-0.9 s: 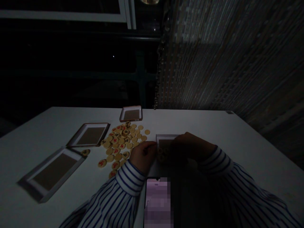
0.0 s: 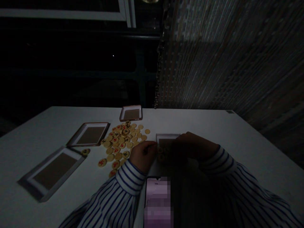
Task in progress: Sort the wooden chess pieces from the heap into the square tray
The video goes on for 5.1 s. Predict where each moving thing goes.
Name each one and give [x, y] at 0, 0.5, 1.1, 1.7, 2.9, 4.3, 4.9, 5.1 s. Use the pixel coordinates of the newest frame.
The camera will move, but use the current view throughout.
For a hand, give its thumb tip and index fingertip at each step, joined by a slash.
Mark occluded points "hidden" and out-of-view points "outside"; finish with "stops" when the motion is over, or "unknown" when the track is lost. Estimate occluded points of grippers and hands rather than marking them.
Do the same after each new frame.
round wooden chess piece: hidden hidden hidden hidden hidden [125, 122] [126, 129] [126, 135]
left hand: [155, 146]/[157, 145] [154, 145]/[156, 143] [150, 139]/[151, 137] [111, 131]/[112, 130] [115, 137]/[118, 133] [112, 135]/[116, 131] [114, 134]/[117, 131] [120, 137]/[122, 133]
right hand: [178, 152]/[178, 152] [175, 134]/[178, 135] [174, 132]/[176, 133] [167, 136]/[165, 135] [123, 132]/[127, 130] [126, 125]/[128, 121] [125, 136]/[125, 126] [125, 142]/[126, 132]

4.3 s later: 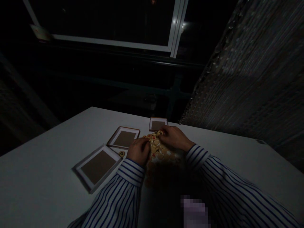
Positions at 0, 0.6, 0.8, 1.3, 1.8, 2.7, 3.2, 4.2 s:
round wooden chess piece: [160, 133] [166, 141] [168, 147] [180, 157] [197, 154] [204, 161] [203, 163] [201, 161]
left hand: [148, 143]/[150, 140] [158, 144]/[157, 141] [165, 148]/[163, 144] [178, 156]/[176, 153] [198, 154]/[194, 151] [205, 162]/[200, 159] [203, 163]/[200, 161] [201, 160]/[196, 156]
right hand: [161, 136]/[161, 132] [166, 147]/[165, 138] [169, 154]/[168, 144] [182, 162]/[179, 154] [201, 154]/[196, 152] [212, 166]/[204, 160] [210, 167]/[202, 162] [209, 166]/[202, 159]

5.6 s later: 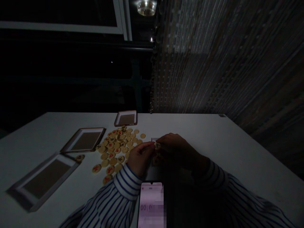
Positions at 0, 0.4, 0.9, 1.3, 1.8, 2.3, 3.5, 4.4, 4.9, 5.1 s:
round wooden chess piece: [157, 146] [159, 147] [169, 144] hidden hidden hidden hidden hidden hidden hidden
left hand: [157, 145]/[156, 143] [158, 147]/[157, 144] [155, 151]/[157, 147] stops
right hand: [160, 153]/[156, 146] [161, 152]/[158, 147] [174, 150]/[169, 143] [177, 152]/[175, 149] [177, 151]/[176, 150] [177, 150]/[176, 148] [175, 151]/[174, 149] [177, 150]/[176, 150] stops

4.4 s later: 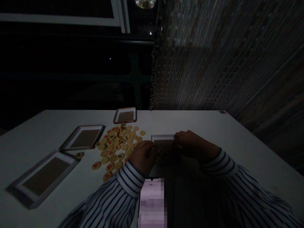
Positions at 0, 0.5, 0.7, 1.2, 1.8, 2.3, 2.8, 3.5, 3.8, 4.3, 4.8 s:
left hand: [155, 149]/[157, 146] [155, 149]/[157, 146] [155, 149]/[157, 145] [155, 149]/[157, 146] [154, 148]/[157, 145] [149, 143]/[150, 141] [140, 137]/[140, 134] [106, 131]/[108, 129] [102, 134]/[104, 132] [96, 136]/[100, 134] [100, 139]/[104, 138]
right hand: [177, 147]/[176, 147] [178, 148]/[177, 147] [178, 149]/[177, 148] [178, 149]/[176, 147] [179, 149]/[177, 147] [177, 136]/[180, 138] [178, 131]/[177, 131] [173, 128]/[169, 124] [162, 126]/[159, 122] [136, 129]/[135, 127] [142, 122]/[139, 120]

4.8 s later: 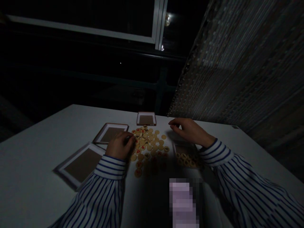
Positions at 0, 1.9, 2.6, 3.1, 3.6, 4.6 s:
round wooden chess piece: hidden hidden [136, 132] [136, 131] [138, 133] [149, 140]
left hand: [134, 137]/[134, 136] [130, 137]/[131, 135] [128, 135]/[130, 133] [134, 133]/[134, 132] [137, 134]/[136, 133] [148, 139]/[146, 136]
right hand: [173, 127]/[168, 125] [139, 138]/[139, 138] [137, 135]/[138, 132] [137, 136]/[137, 130] [141, 139]/[140, 131] [175, 134]/[172, 130]

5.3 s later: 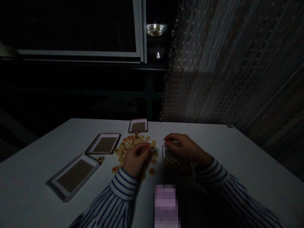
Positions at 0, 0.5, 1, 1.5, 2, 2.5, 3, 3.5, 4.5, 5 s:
round wooden chess piece: [153, 149] [166, 144] [172, 148] [172, 150] [172, 151] [171, 152] [170, 150] stops
left hand: [151, 147]/[151, 145] [166, 144]/[165, 142] [171, 149]/[169, 147] [172, 151]/[170, 150] [171, 151]/[170, 151] [171, 152]/[169, 151] [169, 150]/[167, 148] stops
right hand: [167, 143]/[164, 141] [176, 145]/[171, 143] [179, 148]/[174, 146] [175, 150]/[172, 149] [175, 150]/[171, 150] [175, 151]/[170, 149] [175, 150]/[171, 148] [174, 151]/[170, 147] [175, 152]/[170, 149] [173, 156]/[167, 148]

